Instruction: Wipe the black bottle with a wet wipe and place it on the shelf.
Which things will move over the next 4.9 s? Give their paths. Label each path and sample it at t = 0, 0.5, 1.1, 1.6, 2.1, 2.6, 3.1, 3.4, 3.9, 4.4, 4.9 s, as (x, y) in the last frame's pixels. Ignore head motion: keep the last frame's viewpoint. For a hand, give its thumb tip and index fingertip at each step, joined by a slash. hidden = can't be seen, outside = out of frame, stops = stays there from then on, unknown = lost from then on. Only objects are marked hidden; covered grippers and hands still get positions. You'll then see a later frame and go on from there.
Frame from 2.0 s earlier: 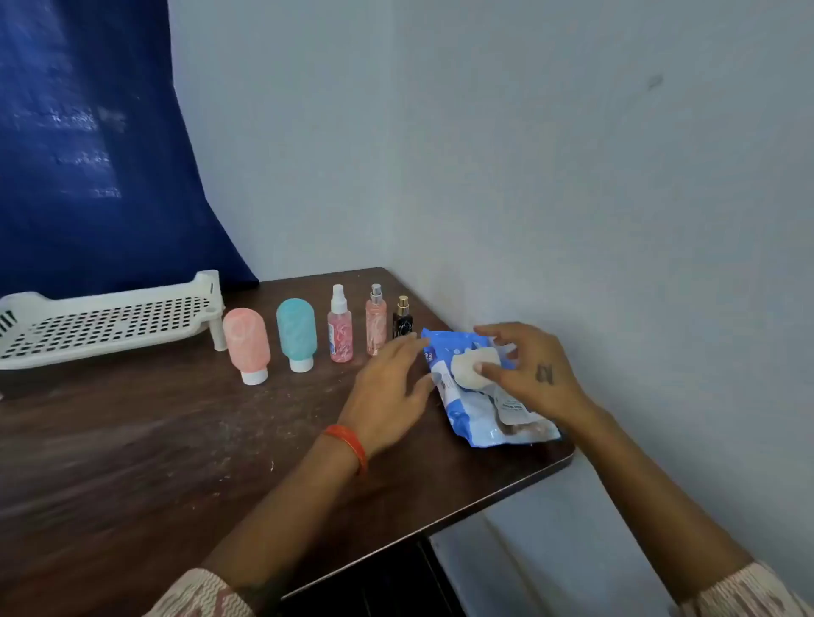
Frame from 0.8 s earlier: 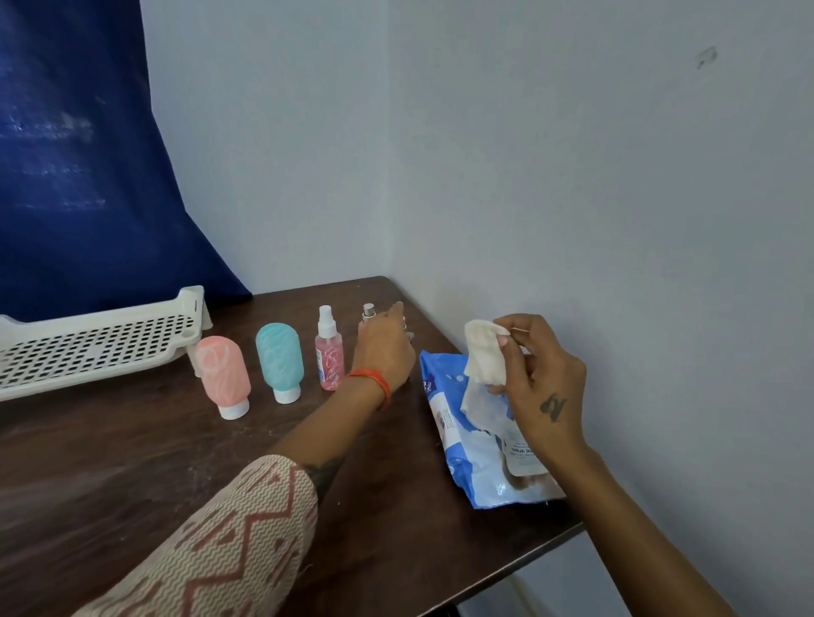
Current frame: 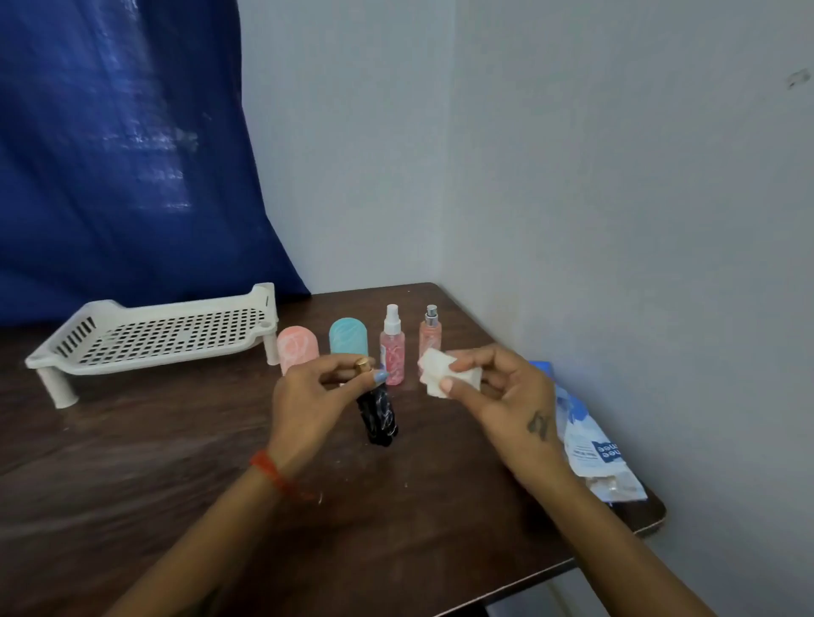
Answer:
black perfume bottle with gold top: (376, 408) (304, 419) (300, 427) (300, 431) (300, 430) stops
white wet wipe: (446, 373) (318, 398) (316, 408) (315, 413) (323, 416) (326, 415) (329, 410) (330, 423) (330, 422) (322, 427) (330, 433)
left hand: (383, 373)/(374, 358) (313, 374)/(311, 362) (314, 376)/(317, 371) (314, 379)/(315, 372) (316, 380)/(317, 373) (316, 378)/(316, 373) stops
right hand: (441, 382)/(450, 369) (326, 396)/(314, 385) (315, 404)/(307, 392) (318, 407)/(308, 397) (321, 410)/(313, 403) (319, 409)/(315, 402) (321, 406)/(317, 398) (322, 422)/(315, 419) (325, 423)/(320, 418) (320, 428)/(314, 423) (330, 434)/(319, 431)

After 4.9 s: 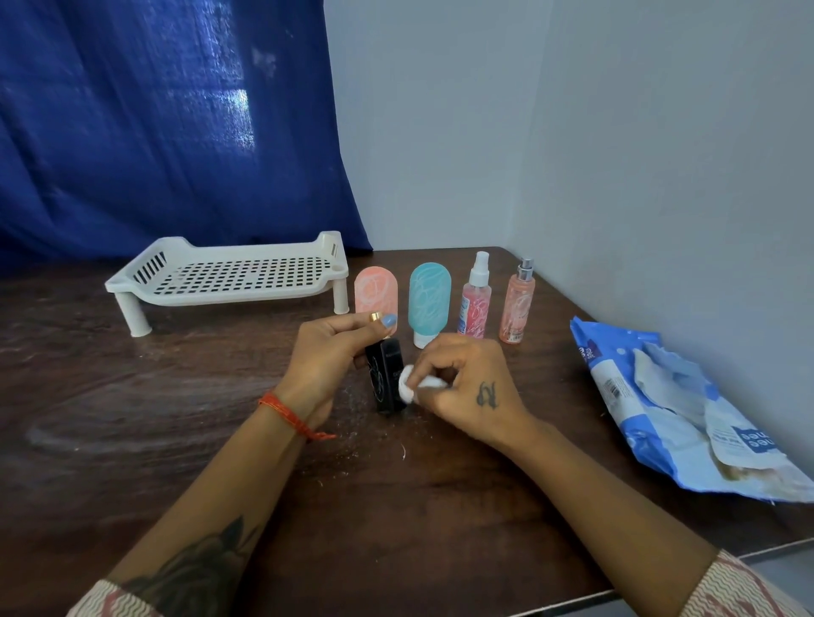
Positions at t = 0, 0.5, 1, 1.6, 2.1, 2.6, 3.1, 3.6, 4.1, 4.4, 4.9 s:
black perfume bottle with gold top: (385, 370) (387, 370) (388, 372) (396, 373) (395, 373) (393, 379) (392, 386) (385, 362) stops
white wet wipe: (416, 384) (413, 399) (400, 346) (412, 344) (402, 346) (393, 356) (390, 367) (394, 373) (398, 370) (402, 401) (394, 404)
right hand: (415, 386)/(404, 381) (412, 399)/(404, 396) (411, 340)/(398, 332) (415, 339)/(404, 328) (407, 346)/(398, 331) (401, 357)/(392, 345) (396, 365)/(388, 352) (396, 374)/(392, 365) (399, 373)/(393, 363) (403, 403)/(396, 396) (392, 405)/(380, 395)

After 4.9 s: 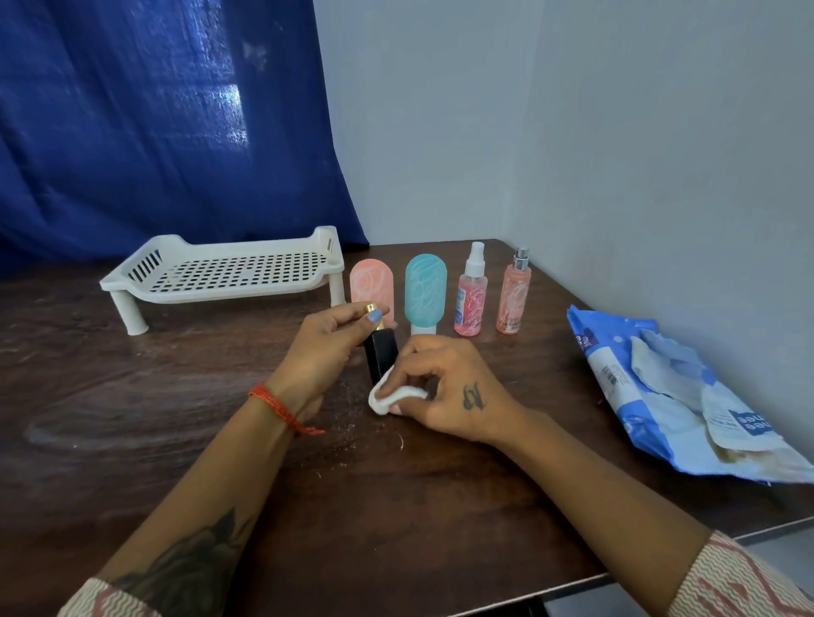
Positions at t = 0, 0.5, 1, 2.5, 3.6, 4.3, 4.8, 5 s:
black perfume bottle with gold top: (380, 352) (389, 370) (387, 360) (388, 362) (386, 362) (381, 347) (388, 370) (381, 348)
white wet wipe: (390, 396) (389, 342) (411, 367) (401, 345) (405, 349) (386, 366) (393, 353) (387, 386)
right hand: (389, 397)/(377, 387) (394, 353)/(384, 334) (416, 366)/(401, 359) (405, 341)/(396, 325) (405, 345)/(401, 336) (393, 367)/(384, 356) (396, 360)/(387, 342) (396, 386)/(381, 378)

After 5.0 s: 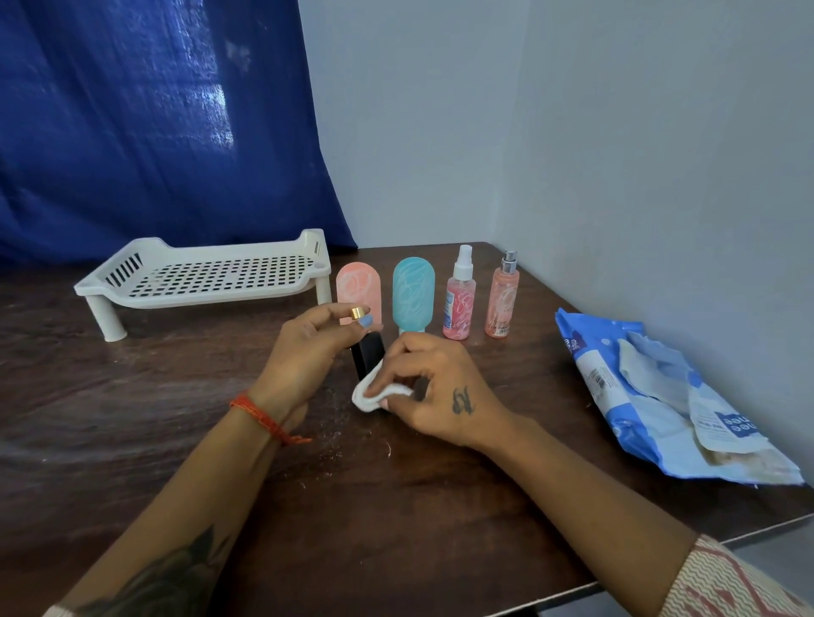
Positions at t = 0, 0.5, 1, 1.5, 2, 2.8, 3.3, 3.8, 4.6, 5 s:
black perfume bottle with gold top: (368, 354) (373, 364) (376, 366) (377, 366) (375, 372) (375, 363) (371, 362) (371, 361) (366, 357) (367, 352)
white wet wipe: (374, 392) (413, 358) (406, 348) (400, 346) (388, 357) (400, 353) (398, 364) (399, 364) (387, 379) (378, 372)
left hand: (369, 319)/(369, 308) (373, 318)/(379, 303) (378, 321)/(395, 305) (378, 319)/(395, 303) (382, 322)/(392, 303) (376, 323)/(386, 302) (362, 323)/(378, 299) stops
right hand: (383, 393)/(367, 384) (421, 358)/(405, 354) (410, 338)/(399, 324) (402, 338)/(394, 331) (393, 351)/(380, 336) (394, 347)/(391, 338) (393, 352)/(385, 341) (395, 355)/(389, 348) (380, 385)/(376, 373) (378, 376)/(371, 353)

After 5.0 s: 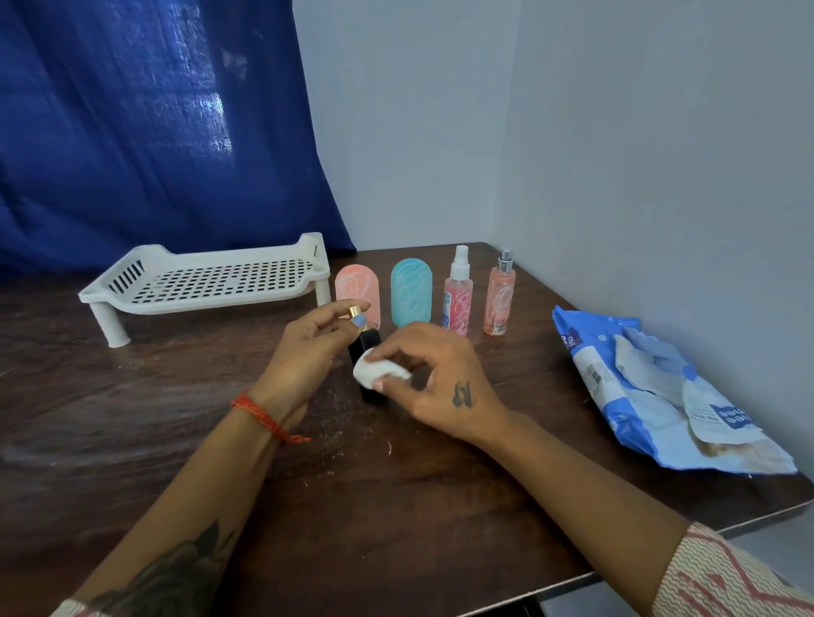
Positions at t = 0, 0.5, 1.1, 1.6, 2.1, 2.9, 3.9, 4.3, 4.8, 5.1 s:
black perfume bottle with gold top: (366, 352) (370, 362) (372, 363) (380, 365) (380, 368) (376, 354) (383, 358) (382, 357) stops
white wet wipe: (378, 371) (395, 363) (410, 352) (400, 342) (396, 340) (398, 381) (392, 337) (399, 339) (405, 354) (408, 371)
left hand: (362, 323)/(373, 303) (366, 322)/(374, 304) (365, 325)/(366, 307) (376, 322)/(383, 302) (380, 321)/(388, 302) (368, 318)/(376, 294) (376, 317)/(387, 289) (385, 319)/(390, 292) (378, 319)/(376, 286) (367, 317)/(369, 288)
right hand: (377, 376)/(370, 354) (396, 366)/(385, 356) (412, 353)/(403, 346) (399, 333)/(389, 320) (395, 336)/(384, 322) (402, 380)/(391, 379) (405, 334)/(390, 323) (399, 330)/(387, 320) (400, 349)/(390, 328) (406, 362)/(396, 347)

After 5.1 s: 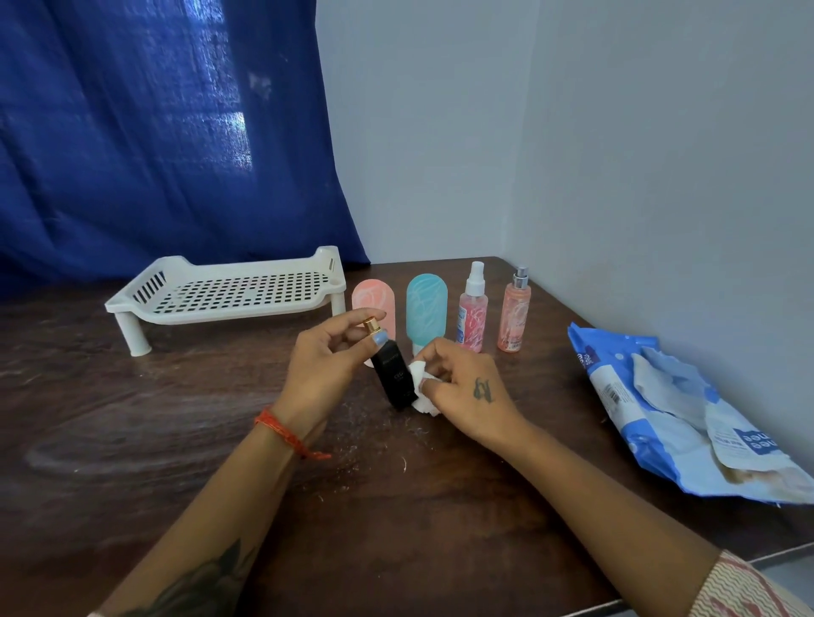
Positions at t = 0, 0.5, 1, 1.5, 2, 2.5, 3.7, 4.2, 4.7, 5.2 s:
black perfume bottle with gold top: (392, 369) (390, 351) (397, 372) (398, 382) (397, 372) (397, 371) (394, 372) (324, 281) (309, 256) (317, 269)
white wet wipe: (424, 387) (427, 385) (427, 343) (392, 333) (413, 331) (432, 355) (436, 385) stops
left hand: (384, 332)/(385, 303) (375, 318)/(370, 287) (404, 341)/(405, 297) (400, 354)/(406, 304) (400, 354)/(396, 299) (403, 352)/(396, 295) (341, 309)/(334, 280) (292, 294)/(270, 271) (280, 290)/(255, 268) (284, 291)/(259, 270)
right hand: (421, 377)/(411, 362) (426, 377)/(415, 364) (419, 333)/(424, 313) (411, 353)/(395, 326) (417, 329)/(407, 306) (438, 349)/(426, 331) (382, 341)/(385, 327) (310, 250)/(318, 238) (299, 233)/(305, 226) (305, 249)/(310, 243)

